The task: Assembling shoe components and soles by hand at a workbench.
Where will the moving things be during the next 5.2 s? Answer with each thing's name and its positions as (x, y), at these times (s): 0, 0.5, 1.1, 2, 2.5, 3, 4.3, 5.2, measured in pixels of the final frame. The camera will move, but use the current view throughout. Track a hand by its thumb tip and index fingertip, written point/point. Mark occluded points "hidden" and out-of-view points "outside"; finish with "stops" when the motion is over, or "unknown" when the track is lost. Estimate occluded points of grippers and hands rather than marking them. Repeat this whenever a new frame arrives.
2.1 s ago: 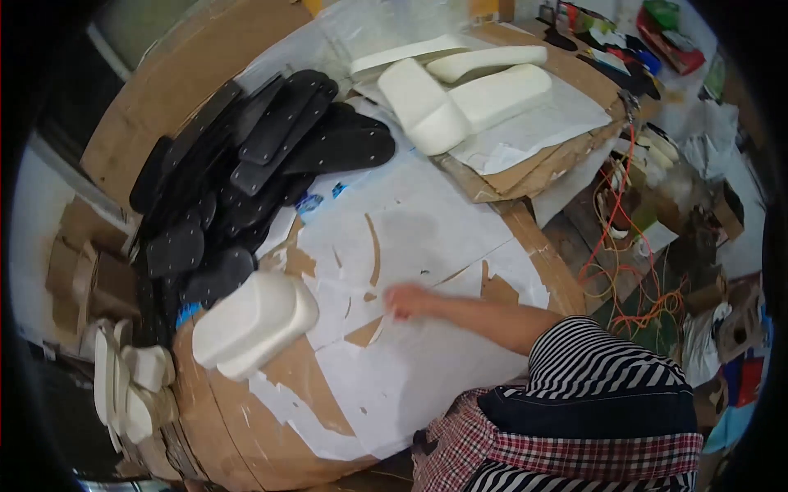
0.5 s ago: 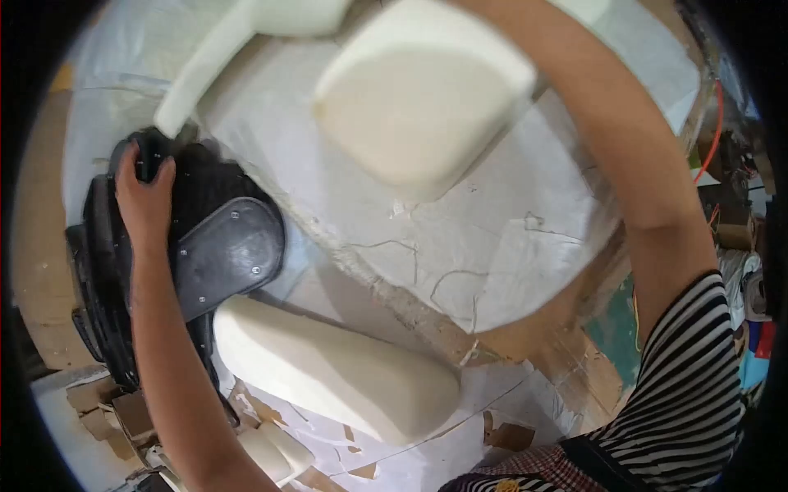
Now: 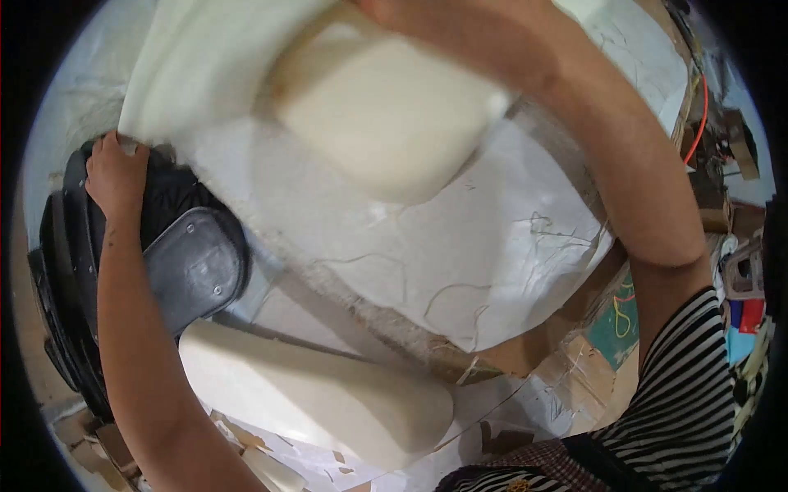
white foam pad: (318, 394) (318, 394) (318, 394) (318, 394) (318, 394) (318, 394) (318, 394) (363, 443)
white foam pad: (392, 108) (392, 108) (465, 38) (459, 30) (447, 29) (58, 370) (218, 468) (217, 462)
white foam pad: (215, 59) (292, 276) outside stops
white foam pad: hidden hidden (158, 231) (199, 446) (214, 438) stops
black ribbed plastic plate: (191, 268) (191, 268) (191, 268) (191, 268) (191, 268) (191, 268) (168, 286) (467, 377)
left hand: (130, 144)/(116, 137) (107, 270)/(120, 265) (171, 213)/(192, 199) (174, 461)/(156, 456) (300, 80)/(279, 82) outside/(141, 489) outside (354, 422)/(355, 402)

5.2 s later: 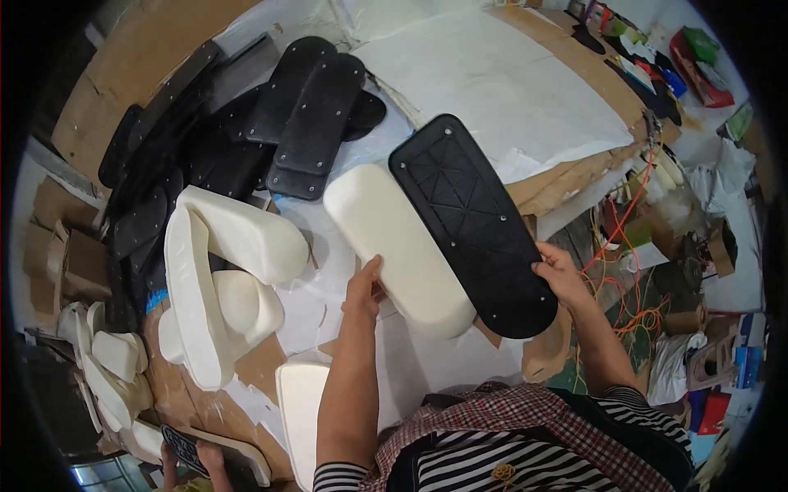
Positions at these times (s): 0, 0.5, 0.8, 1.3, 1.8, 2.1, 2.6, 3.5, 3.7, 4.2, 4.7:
white foam pad: (396, 250) (361, 340) (373, 322) (407, 325) (325, 406) (318, 406) (318, 408) (398, 413) (401, 415) (320, 379) (332, 398)
black ribbed plastic plate: (473, 225) (503, 275) (485, 286) (516, 274) (420, 374) (402, 381) (398, 379) (382, 384) (386, 384) (379, 407) (378, 433)
left hand: (382, 260)/(377, 267) (353, 359)/(350, 366) (285, 336)/(274, 336) (320, 363)/(311, 357) (319, 436)/(321, 423) (318, 436)/(325, 422) (319, 435)/(330, 421) (317, 437)/(322, 421) (336, 437)/(323, 421) (340, 447)/(320, 429) (324, 426)/(311, 409)
right hand: (535, 268)/(522, 251) (553, 280)/(550, 287) (518, 276)/(519, 273) (574, 263)/(578, 273) (421, 338)/(440, 330) (394, 349)/(414, 338) (388, 349)/(407, 338) (377, 346)/(395, 333) (377, 353)/(396, 340) (331, 394)/(320, 363) (337, 420)/(316, 406)

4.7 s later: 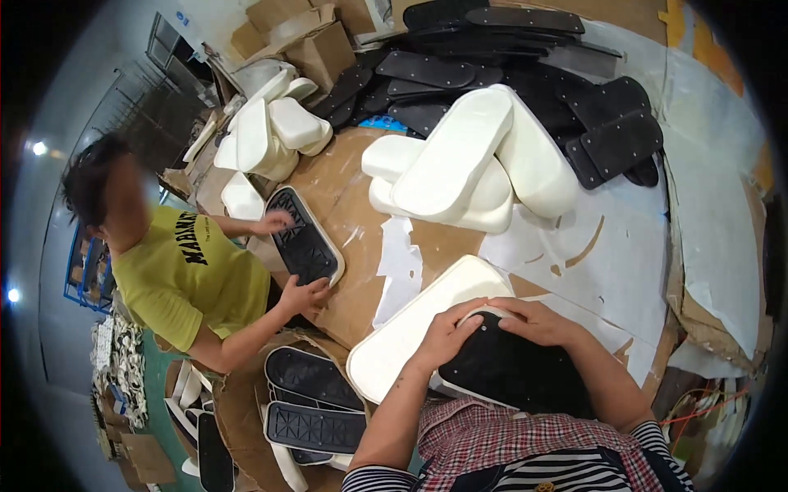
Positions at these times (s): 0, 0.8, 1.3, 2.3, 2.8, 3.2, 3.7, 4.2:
white foam pad: (492, 312) (491, 357) (496, 355) (451, 286) (454, 276) (561, 308) (535, 301) (547, 304)
black ribbed plastic plate: (511, 367) (478, 320) (473, 318) (447, 340) (450, 327) (449, 334) (480, 319) (496, 324)
left hand: (480, 321)/(483, 301) (394, 314)/(390, 309) (492, 326)/(465, 286) (545, 359)/(550, 274) (548, 345)/(552, 267) (549, 341)/(549, 266) (519, 343)/(509, 250) (531, 350)/(528, 265)
right hand: (502, 326)/(491, 302) (578, 291)/(567, 290) (588, 286)/(576, 281) (559, 329)/(557, 285) (568, 311)/(560, 273) (554, 331)/(559, 274) (539, 318)/(538, 261) (542, 334)/(541, 280)

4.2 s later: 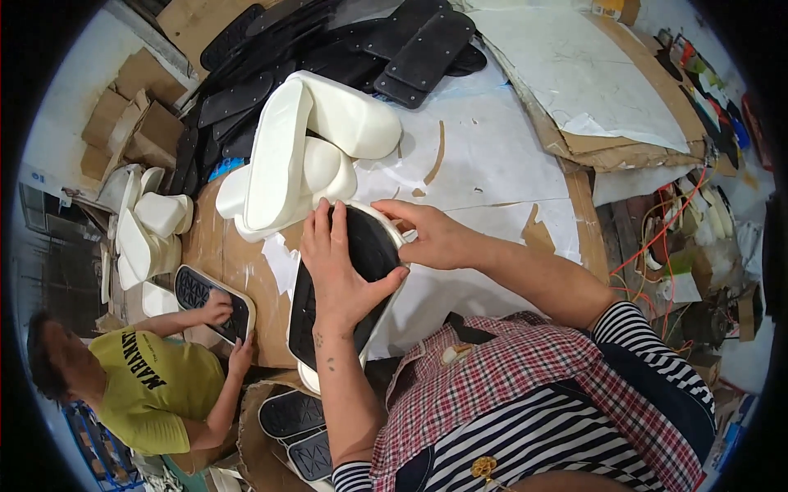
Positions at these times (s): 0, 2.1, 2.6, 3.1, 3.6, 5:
white foam pad: (385, 225) (346, 225) (347, 229) (361, 271) (382, 294) (278, 341)
black ribbed plastic plate: (351, 271) (337, 292) (322, 271) (320, 276) (346, 301) (336, 371)
left hand: (403, 272)/(340, 206) (331, 245)/(279, 210) (354, 247)/(295, 211) (338, 255)/(300, 224) (344, 258)/(301, 240) (335, 407)/(289, 338)
right hand: (400, 253)/(372, 209) (385, 260)/(348, 216) (357, 254)/(331, 211) (363, 251)/(334, 220) (372, 261)/(341, 239) (316, 263)/(291, 237)

